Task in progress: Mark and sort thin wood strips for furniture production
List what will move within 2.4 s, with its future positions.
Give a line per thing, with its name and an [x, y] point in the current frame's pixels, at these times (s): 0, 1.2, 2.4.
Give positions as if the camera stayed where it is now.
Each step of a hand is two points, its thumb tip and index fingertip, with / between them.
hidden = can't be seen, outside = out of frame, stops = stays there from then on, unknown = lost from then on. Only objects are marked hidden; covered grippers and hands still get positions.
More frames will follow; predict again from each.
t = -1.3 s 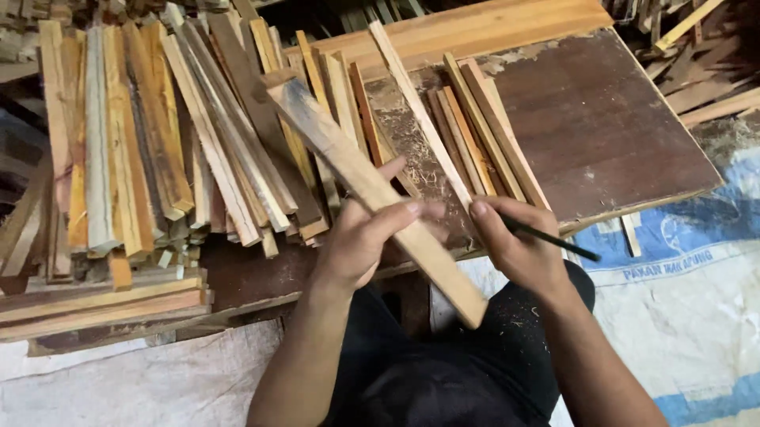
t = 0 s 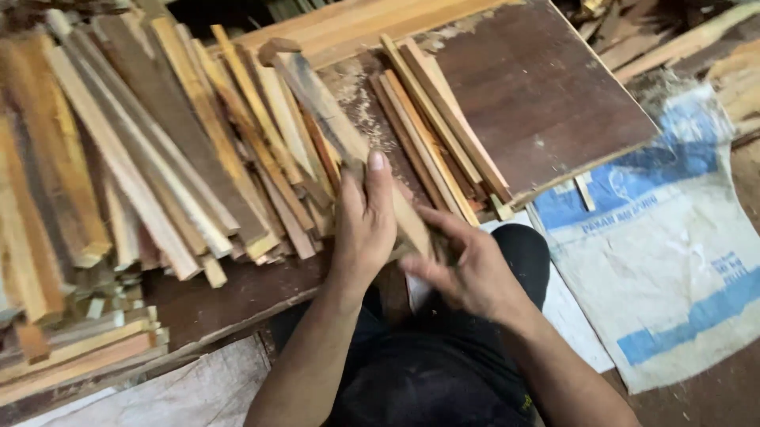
wide wooden marking template with end block: [354, 151] [453, 128] [424, 135]
dark green pencil: hidden [529, 233] [504, 265]
left hand: [376, 157]/[371, 150] [423, 185]/[425, 196] [417, 209]/[419, 187]
right hand: [400, 274]/[416, 216] [461, 220]/[481, 189] [444, 236]/[469, 193]

